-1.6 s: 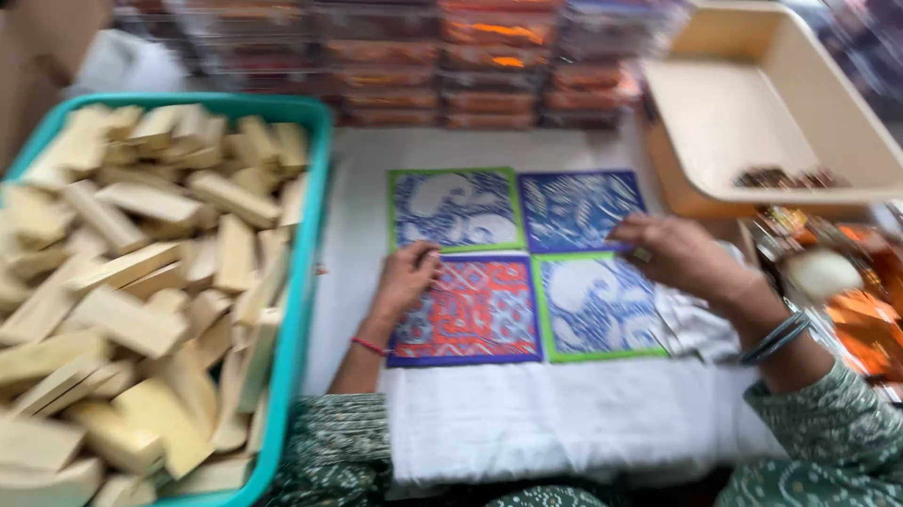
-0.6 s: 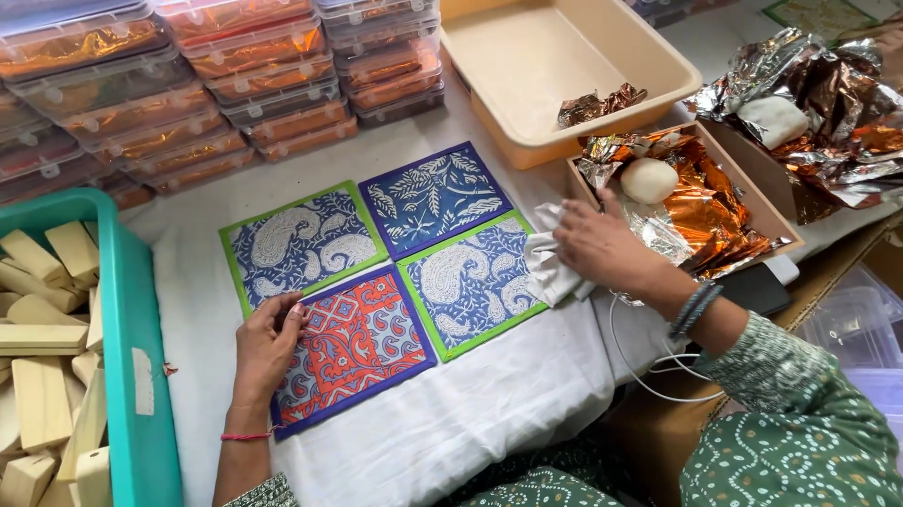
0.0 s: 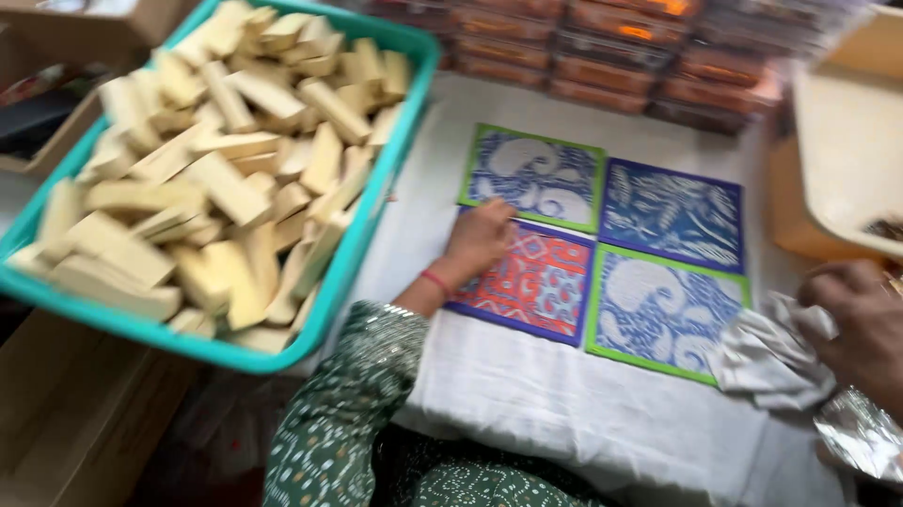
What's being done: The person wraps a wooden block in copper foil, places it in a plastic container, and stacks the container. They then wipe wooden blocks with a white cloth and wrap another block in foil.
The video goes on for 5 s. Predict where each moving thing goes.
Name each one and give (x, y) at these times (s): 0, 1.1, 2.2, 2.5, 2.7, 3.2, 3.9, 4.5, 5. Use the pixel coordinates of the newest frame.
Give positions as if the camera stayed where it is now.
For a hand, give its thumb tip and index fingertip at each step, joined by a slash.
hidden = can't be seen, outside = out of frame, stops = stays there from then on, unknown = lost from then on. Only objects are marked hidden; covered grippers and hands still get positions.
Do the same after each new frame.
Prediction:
white cloth: (769, 355) (745, 320) (558, 239) (590, 193) (555, 226) (662, 186) (619, 225) (611, 199) (566, 239)
curved wooden block: (293, 282) (323, 213) (576, 198) (571, 225) (586, 190) (596, 228) (583, 201) (580, 245) (584, 218)
left hand: (514, 230)/(512, 223) (319, 242)/(312, 168) (532, 188)/(581, 194) (554, 189)/(594, 204) (528, 189)/(586, 206) (599, 241)/(597, 224) (582, 212)/(581, 196) (577, 214)/(600, 222) (549, 203)/(589, 222)
right hand: (797, 321)/(803, 304) (787, 340)/(764, 287) (561, 260)/(553, 228) (587, 217)/(589, 188) (560, 245)/(559, 215) (667, 200)/(664, 190) (635, 213)/(620, 203) (621, 211)/(627, 184) (584, 249)/(586, 224)

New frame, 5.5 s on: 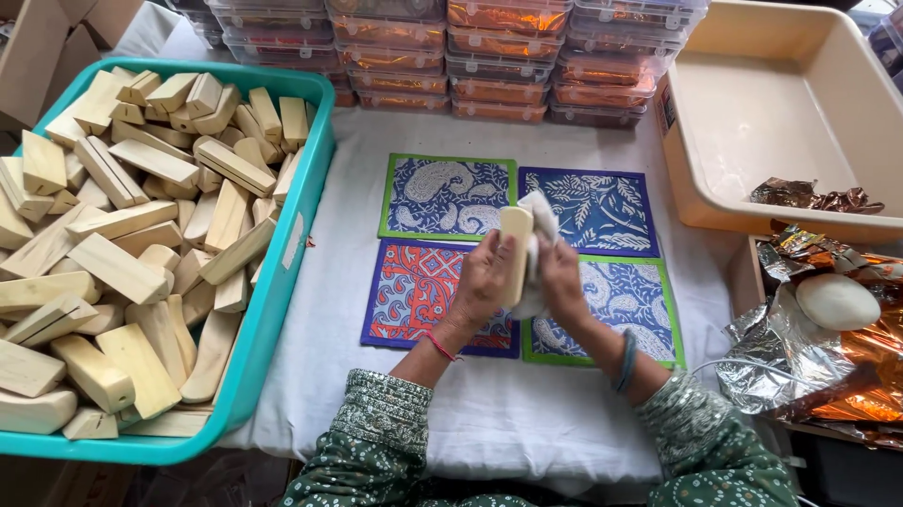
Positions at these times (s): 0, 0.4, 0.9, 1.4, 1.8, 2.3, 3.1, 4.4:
white cloth: (538, 239) (480, 276) (556, 213) (480, 283) (506, 262) (558, 218) (564, 236) (505, 270)
curved wooden block: (514, 253) (487, 234) (523, 280) (491, 235) (477, 226) (516, 258) (501, 244) (500, 242)
left hand: (521, 245)/(523, 252) (459, 229)/(482, 224) (520, 244)/(538, 269) (469, 226)/(498, 231) (467, 219)/(490, 217) (510, 241)/(530, 244) (485, 230)/(498, 215) (519, 261)/(503, 204)
right hand: (542, 237)/(525, 233) (499, 295)/(487, 259) (550, 221)/(541, 224) (488, 297)/(481, 269) (518, 268)/(512, 247) (544, 228)/(535, 223) (560, 231)/(558, 227) (516, 265)/(509, 222)

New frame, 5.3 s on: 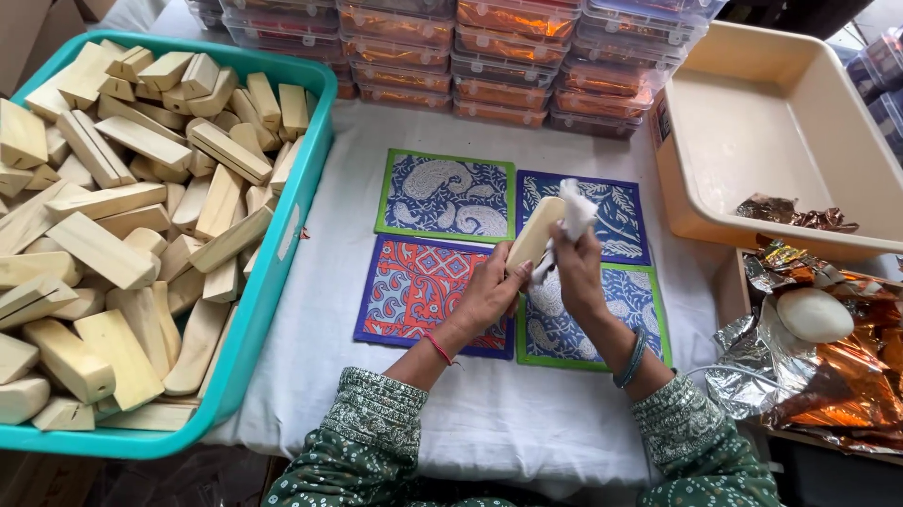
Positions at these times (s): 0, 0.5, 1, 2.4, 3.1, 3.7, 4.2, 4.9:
white cloth: (573, 214) (532, 239) (483, 301) (492, 301) (552, 243) (470, 262) (536, 214) (500, 244)
curved wooden block: (535, 235) (521, 225) (503, 224) (461, 221) (518, 285) (508, 230) (519, 275) (478, 243)
left hand: (532, 264)/(524, 260) (530, 275)/(498, 218) (476, 228)/(499, 213) (463, 222)/(469, 212) (516, 252)/(532, 268) (482, 241)/(506, 240) (506, 243)/(528, 262) (455, 229)/(465, 206)
right hand: (556, 227)/(554, 213) (527, 246)/(526, 231) (486, 289)/(485, 254) (489, 287)/(489, 255) (549, 234)/(557, 218) (490, 283)/(492, 246) (547, 234)/(546, 217) (478, 292)/(491, 267)

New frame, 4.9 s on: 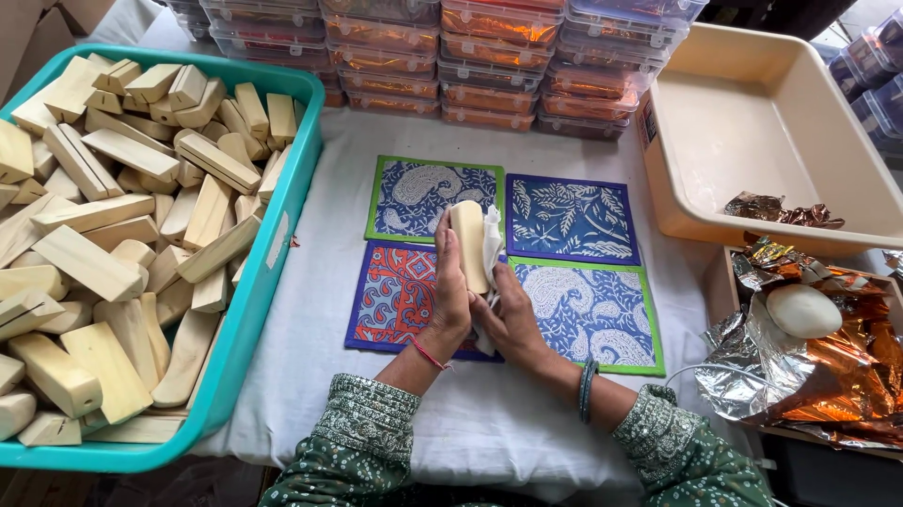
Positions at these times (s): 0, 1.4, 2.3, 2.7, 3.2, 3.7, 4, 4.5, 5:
white cloth: (491, 246) (485, 231) (542, 208) (495, 269) (485, 243) (476, 253) (542, 206) (506, 224) (503, 271)
curved wooden block: (470, 246) (513, 221) (523, 270) (471, 244) (490, 226) (498, 238) (513, 252) (502, 256) (475, 252)
left hand: (446, 233)/(456, 210) (509, 266)/(507, 251) (534, 273)/(541, 267) (457, 233)/(475, 225) (456, 233)/(492, 233) (443, 232)/(494, 234) (506, 257)/(506, 221) (513, 263)/(484, 207) (466, 233)/(484, 227)
right hand: (471, 295)/(483, 269) (517, 257)/(512, 230) (559, 225)/(553, 214) (487, 286)/(490, 255) (481, 291)/(478, 272) (488, 298)/(480, 287) (530, 238)/(530, 224) (507, 261)/(505, 247) (484, 290)/(492, 260)

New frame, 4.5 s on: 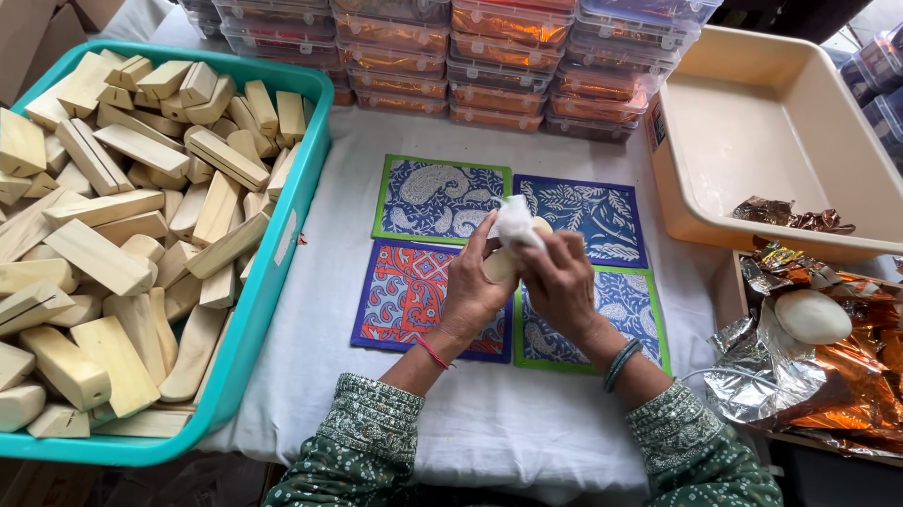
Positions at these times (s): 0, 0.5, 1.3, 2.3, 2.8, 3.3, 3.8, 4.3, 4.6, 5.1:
white cloth: (515, 224) (511, 271) (529, 308) (573, 243) (558, 242) (557, 245) (615, 233) (628, 238) (623, 240) (620, 238)
curved wooden block: (511, 256) (483, 251) (513, 279) (473, 211) (464, 231) (457, 234) (463, 226) (457, 222) (450, 229) (450, 229)
left hand: (522, 264)/(494, 207) (475, 232)/(492, 226) (525, 261)/(526, 280) (453, 218)/(443, 211) (446, 232)/(434, 235) (452, 238)/(438, 246) (463, 251)/(456, 224) (473, 237)/(446, 206) (298, 211)/(253, 168) (193, 293)/(166, 234)
right hand: (516, 261)/(514, 248) (492, 290)/(500, 260) (549, 253)/(522, 253) (567, 223)/(561, 224) (542, 234)/(543, 232) (540, 235)/(542, 233) (594, 222)/(597, 231) (618, 230)/(632, 239) (612, 235)/(626, 242) (606, 236)/(621, 238)

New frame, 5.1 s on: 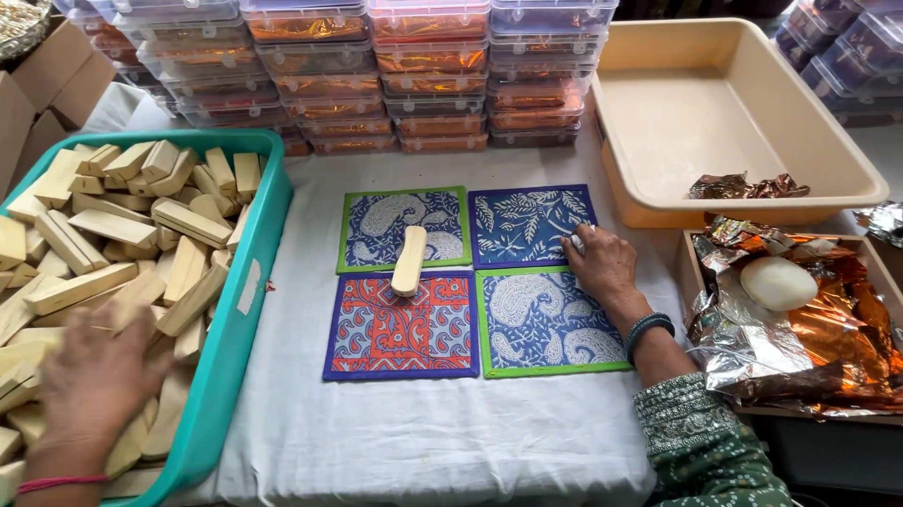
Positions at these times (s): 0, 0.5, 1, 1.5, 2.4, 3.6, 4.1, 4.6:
white cloth: (576, 242) (574, 243) (574, 243) (571, 233) (485, 250) (551, 231) (511, 278) (541, 231)
slotted wooden block: (20, 373) (31, 365) (57, 293) (410, 284) (502, 234) (527, 269) (485, 248) (524, 291)
left hand: (176, 360)/(145, 308) (143, 349)/(109, 312) (103, 300)/(43, 325) (387, 251)/(404, 226) (488, 245)/(520, 239) (544, 258)/(535, 255) (484, 233)/(498, 232) (516, 258)/(538, 288)
right hand: (562, 242)/(577, 242) (560, 242)/(577, 245) (561, 243)/(577, 245) (550, 228)/(560, 231) (486, 293)/(474, 274) (543, 235)/(536, 233) (501, 277)/(506, 267) (531, 253)/(530, 240)

